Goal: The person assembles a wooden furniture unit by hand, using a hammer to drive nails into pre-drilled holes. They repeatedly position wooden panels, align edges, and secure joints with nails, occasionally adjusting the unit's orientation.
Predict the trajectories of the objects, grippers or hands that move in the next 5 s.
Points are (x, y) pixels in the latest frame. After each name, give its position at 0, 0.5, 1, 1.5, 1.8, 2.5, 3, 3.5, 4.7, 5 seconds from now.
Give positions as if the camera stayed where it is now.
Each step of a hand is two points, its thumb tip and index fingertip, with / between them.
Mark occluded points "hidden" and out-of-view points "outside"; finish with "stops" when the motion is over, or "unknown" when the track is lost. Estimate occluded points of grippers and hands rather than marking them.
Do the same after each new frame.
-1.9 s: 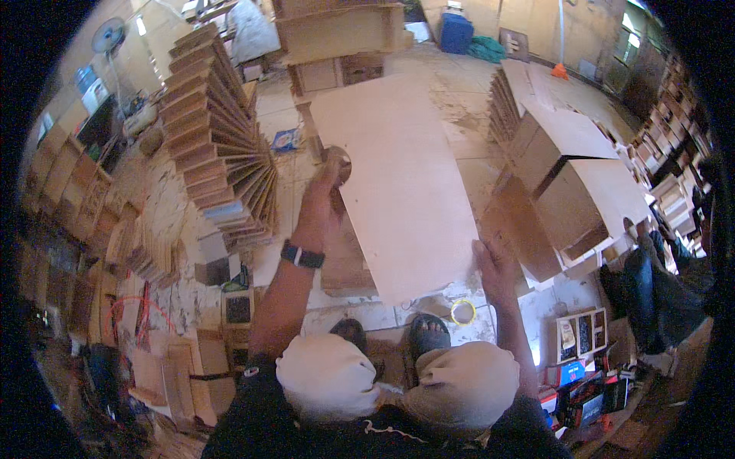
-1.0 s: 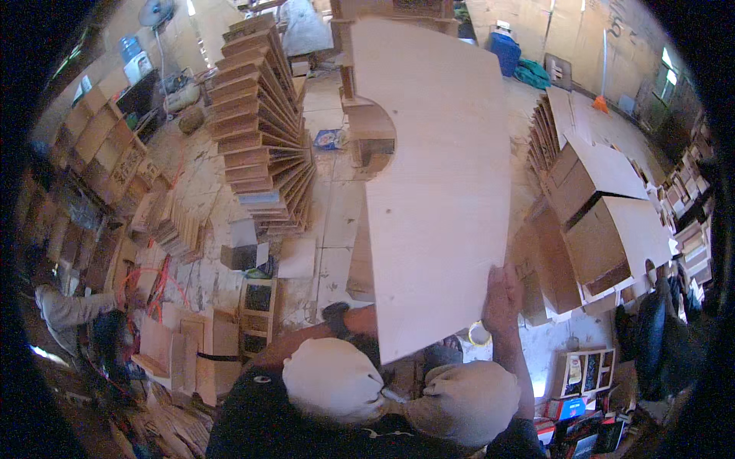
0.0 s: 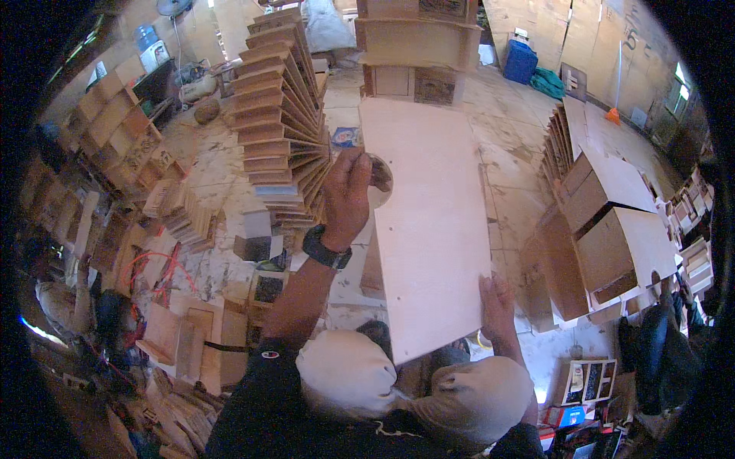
pale plywood panel with semicircular notch: (430, 220) (390, 226) (404, 235) (408, 235) (417, 244) (413, 256) (484, 201) (452, 198) (452, 206) (451, 192)
left hand: (365, 156)/(374, 156) (399, 249)/(399, 245) (298, 147)/(316, 146) (329, 158)/(329, 156) (297, 181)/(305, 167) (333, 181)/(326, 183) (325, 242)/(328, 223) (415, 238)/(415, 242) (389, 243)/(400, 249) (383, 260)/(383, 264)
right hand: (478, 280)/(473, 276) (462, 286)/(455, 283) (468, 287)/(463, 279) (472, 294)/(468, 287) (478, 296)/(474, 286) (476, 300)/(471, 290) (516, 253)/(512, 247) (490, 227)/(485, 227) (483, 277)/(493, 258) (473, 287)/(478, 277)

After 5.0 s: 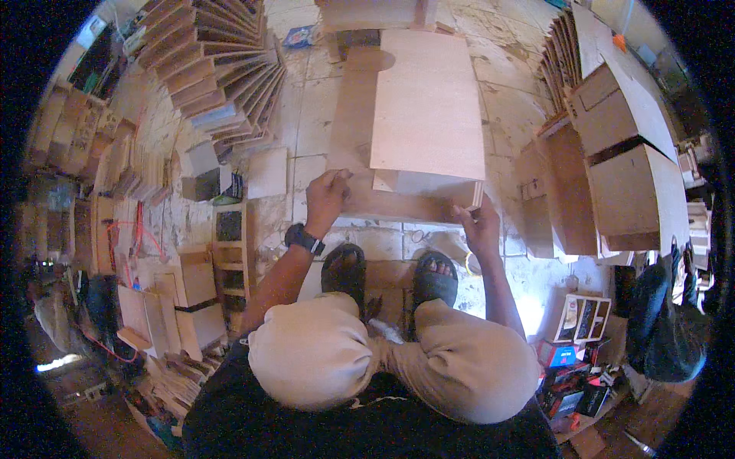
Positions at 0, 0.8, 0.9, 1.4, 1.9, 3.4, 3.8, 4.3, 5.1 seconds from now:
dark-handled hammer: hidden hidden hidden (474, 151) (523, 171) (549, 166) (499, 191) (517, 139) (516, 135)
left hand: (346, 175)/(348, 179) (369, 141)/(365, 139) (361, 135)/(359, 131) (418, 128)/(428, 122) (462, 150)/(469, 147) (452, 157)/(465, 126) (453, 157)/(461, 129) (402, 210)/(411, 197) (370, 153)/(365, 149)
right hand: (460, 206)/(467, 193) (458, 193)/(470, 175) (455, 189)/(465, 176) (464, 184)/(478, 175) (507, 225)/(527, 200) (522, 240)/(548, 202) (502, 249)/(518, 212) (493, 166)/(495, 165) (488, 156)/(498, 150)

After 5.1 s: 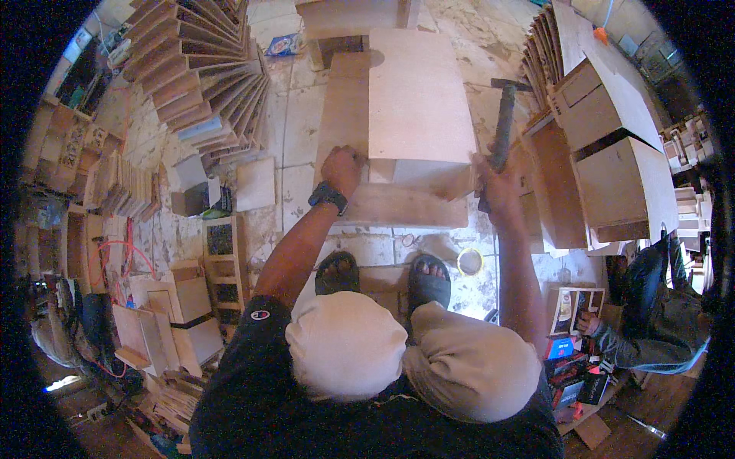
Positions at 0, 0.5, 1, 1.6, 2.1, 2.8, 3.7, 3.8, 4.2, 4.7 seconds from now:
dark-handled hammer: (502, 135) (516, 141) (473, 183) (445, 190) (442, 189) (473, 156) (471, 139) (474, 145) (429, 182) (441, 169)
left hand: (357, 160)/(352, 156) (359, 158)/(353, 158) (342, 158)/(343, 153) (391, 141)/(393, 137) (390, 145)/(391, 141) (388, 153)/(391, 137) (384, 159)/(379, 131) stops
right hand: (474, 157)/(484, 151) (485, 172)/(491, 171) (465, 235)/(478, 218) (448, 240)/(458, 213) (448, 238)/(458, 212) (463, 211)/(479, 192) (457, 187)/(479, 171) (460, 192)/(481, 172) (445, 231)/(455, 191) (446, 225)/(458, 187)

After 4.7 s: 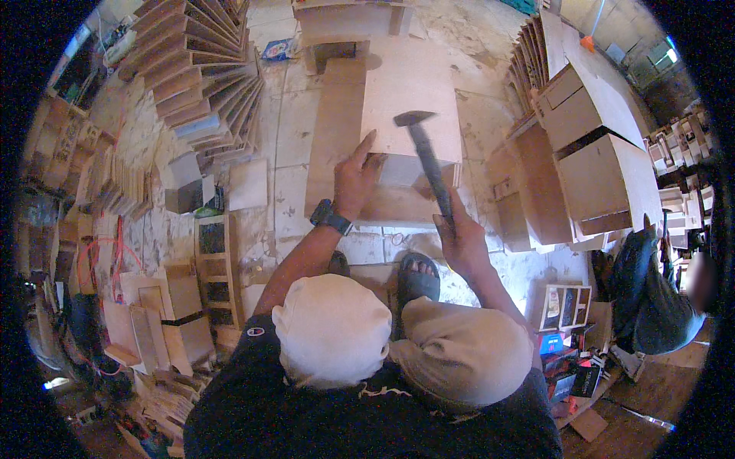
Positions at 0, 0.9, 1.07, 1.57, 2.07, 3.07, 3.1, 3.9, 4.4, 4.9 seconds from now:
dark-handled hammer: (431, 166) (427, 237) (429, 236) (467, 203) (461, 192) (459, 183) (458, 182) (494, 184) (484, 298) (486, 294)
left hand: (379, 158)/(373, 132) (320, 168)/(318, 162) (323, 163)/(322, 159) (328, 148)/(334, 138) (412, 156)/(423, 143) (415, 170)/(418, 124) (414, 171)/(418, 124) (413, 167)/(416, 126) (388, 173)/(400, 154) (332, 223)/(328, 189)
right hand: (436, 220)/(447, 184) (429, 296)/(434, 278) (426, 354)/(433, 345) (456, 254)/(467, 225) (452, 243)/(464, 213) (465, 238)/(476, 204) (462, 240)/(471, 207) (476, 230)/(489, 210) (479, 310)/(482, 312) (422, 196)/(436, 171)

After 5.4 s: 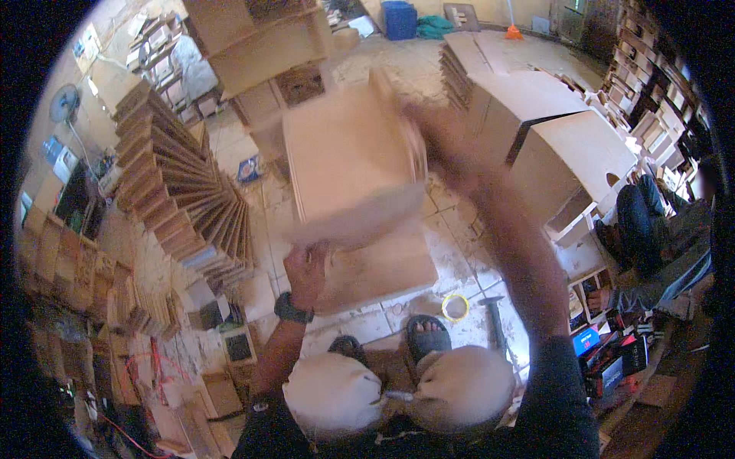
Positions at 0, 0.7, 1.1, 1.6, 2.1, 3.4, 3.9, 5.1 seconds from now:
plywood box unit: (354, 166) (361, 195) (358, 195) (360, 190) stops
stack of small square plywood pieces: (257, 289) (257, 289) (257, 289) (257, 289) (257, 289) (260, 292) (250, 296) (375, 293)
left hand: (324, 244)/(319, 239) (325, 159)/(323, 164) (300, 190)/(309, 189) (349, 248)/(317, 230) (328, 299)/(325, 290) (279, 302)/(255, 298) (231, 303)/(250, 292) (360, 288)/(361, 281)
right hand: (395, 104)/(376, 125) (400, 202)/(401, 190) (428, 175)/(442, 145) (433, 324)/(433, 310) (426, 333)/(425, 330) (432, 334)/(432, 332) (420, 334)/(419, 328) (421, 250)/(424, 249)

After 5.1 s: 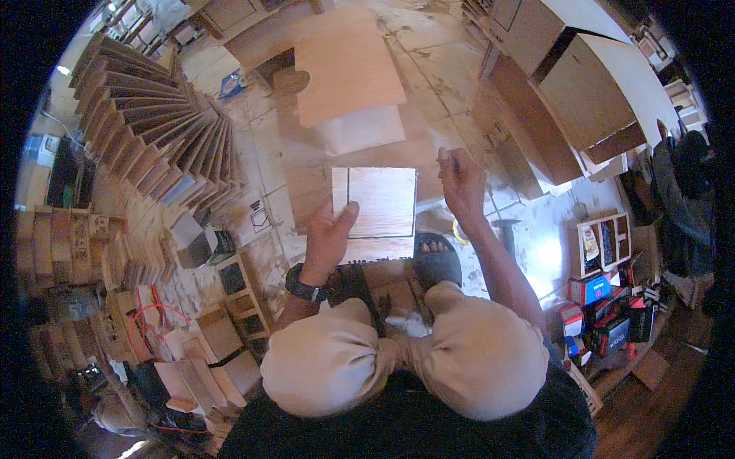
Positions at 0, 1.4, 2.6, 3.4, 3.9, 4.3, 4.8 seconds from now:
stack of small square plywood pieces: (374, 209) (385, 214) (416, 231) (424, 271) (424, 271) (424, 271) (428, 225)
small flat glue spreader: hidden hidden hidden (455, 238) (454, 237) (483, 229) (509, 213)
left hand: (356, 205)/(357, 196) (365, 219)/(362, 205) (389, 215)/(398, 208) (427, 255)/(447, 235) (431, 255)/(443, 239) (438, 255)/(453, 224) (417, 214)/(412, 202)
right hand: (431, 160)/(434, 159) (437, 165)/(444, 160) (474, 242)/(480, 222) (465, 251)/(456, 241) (464, 239)/(461, 231) (502, 228)/(499, 221) (509, 225)/(502, 218)

